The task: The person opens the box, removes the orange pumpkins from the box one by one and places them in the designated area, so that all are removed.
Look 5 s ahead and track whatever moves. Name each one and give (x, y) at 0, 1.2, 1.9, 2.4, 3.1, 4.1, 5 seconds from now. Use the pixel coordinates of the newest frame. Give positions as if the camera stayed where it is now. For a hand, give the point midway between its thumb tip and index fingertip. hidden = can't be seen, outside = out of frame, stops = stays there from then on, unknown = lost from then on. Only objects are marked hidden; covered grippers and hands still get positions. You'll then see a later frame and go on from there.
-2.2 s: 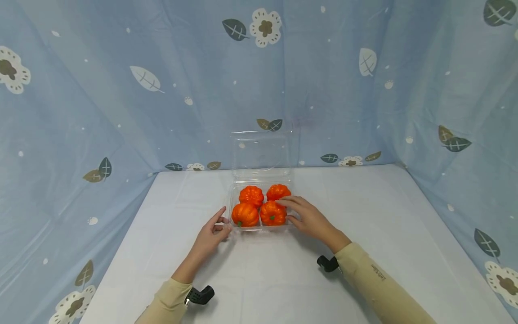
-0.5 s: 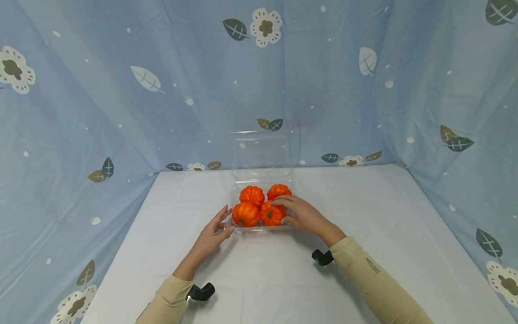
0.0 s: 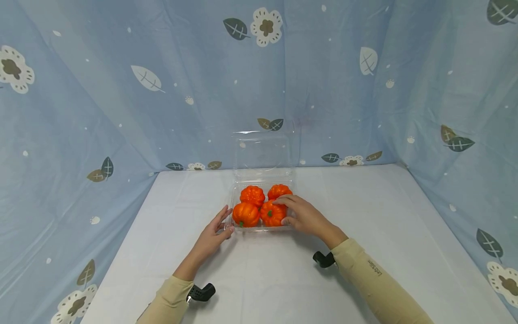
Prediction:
small orange pumpkin: (274, 213) (286, 209) (307, 203) (320, 202) (331, 200) stops
right hand: (277, 216) (292, 210) (314, 204) (328, 203) (339, 202) (341, 202) (343, 202)

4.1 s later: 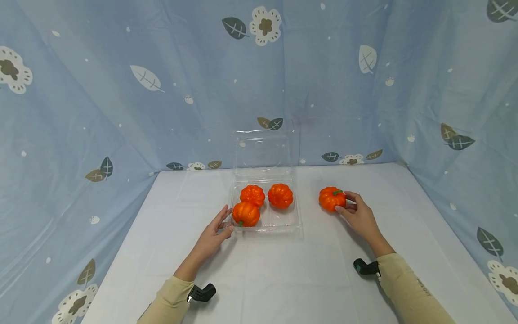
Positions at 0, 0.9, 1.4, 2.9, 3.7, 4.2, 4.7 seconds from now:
small orange pumpkin: (280, 196) (280, 196) (280, 196) (280, 197) (278, 207) (277, 208) (278, 212)
right hand: (341, 201) (343, 201) (331, 203) (281, 194) (280, 209) stops

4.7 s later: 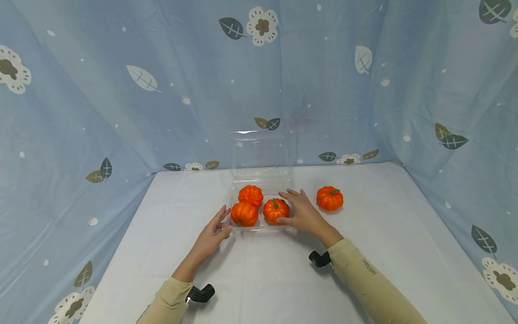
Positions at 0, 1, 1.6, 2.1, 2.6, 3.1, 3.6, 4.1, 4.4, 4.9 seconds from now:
small orange pumpkin: (276, 212) (276, 211) (278, 204) (284, 201) (294, 202) (311, 205) (325, 209) (338, 213) (343, 212) (348, 208)
right hand: (277, 209) (276, 211) (278, 205) (284, 202) (295, 203) (313, 205) (329, 211) (341, 214) (347, 213) (352, 209)

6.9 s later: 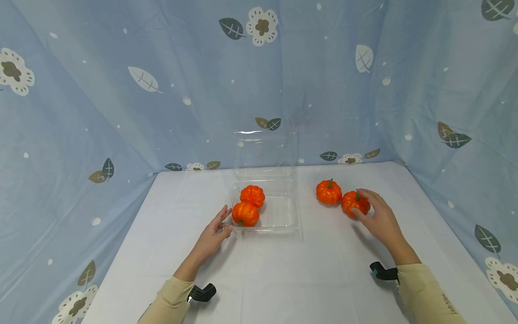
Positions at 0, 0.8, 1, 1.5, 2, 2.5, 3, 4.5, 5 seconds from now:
small orange pumpkin: (245, 214) (245, 214) (245, 214) (245, 214) (245, 214) (245, 214) (245, 214) (251, 212) (259, 208)
right hand: (355, 202) (320, 209) (311, 210) (291, 209) (270, 211) (255, 216) (246, 216) (252, 213) (262, 209)

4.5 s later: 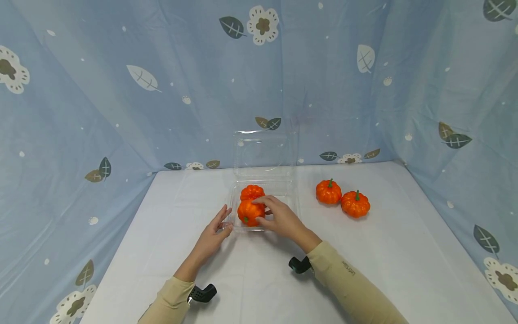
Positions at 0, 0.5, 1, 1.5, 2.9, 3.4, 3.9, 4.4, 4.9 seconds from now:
small orange pumpkin: (251, 212) (259, 208) (270, 205) (283, 201) (319, 210) stops
right hand: (252, 213) (262, 209) (273, 205) (289, 200) (328, 208) (330, 208) stops

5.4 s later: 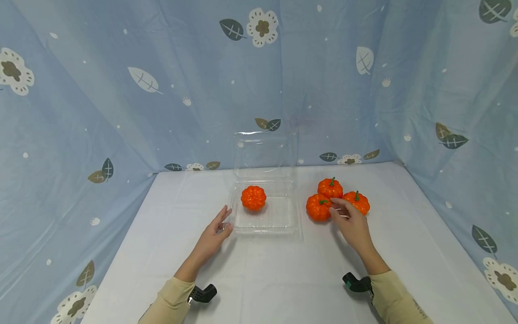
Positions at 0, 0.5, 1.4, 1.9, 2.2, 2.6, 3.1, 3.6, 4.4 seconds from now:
right hand: (330, 206) (310, 202) (267, 197) (257, 195) (256, 195) (258, 196) (257, 200) stops

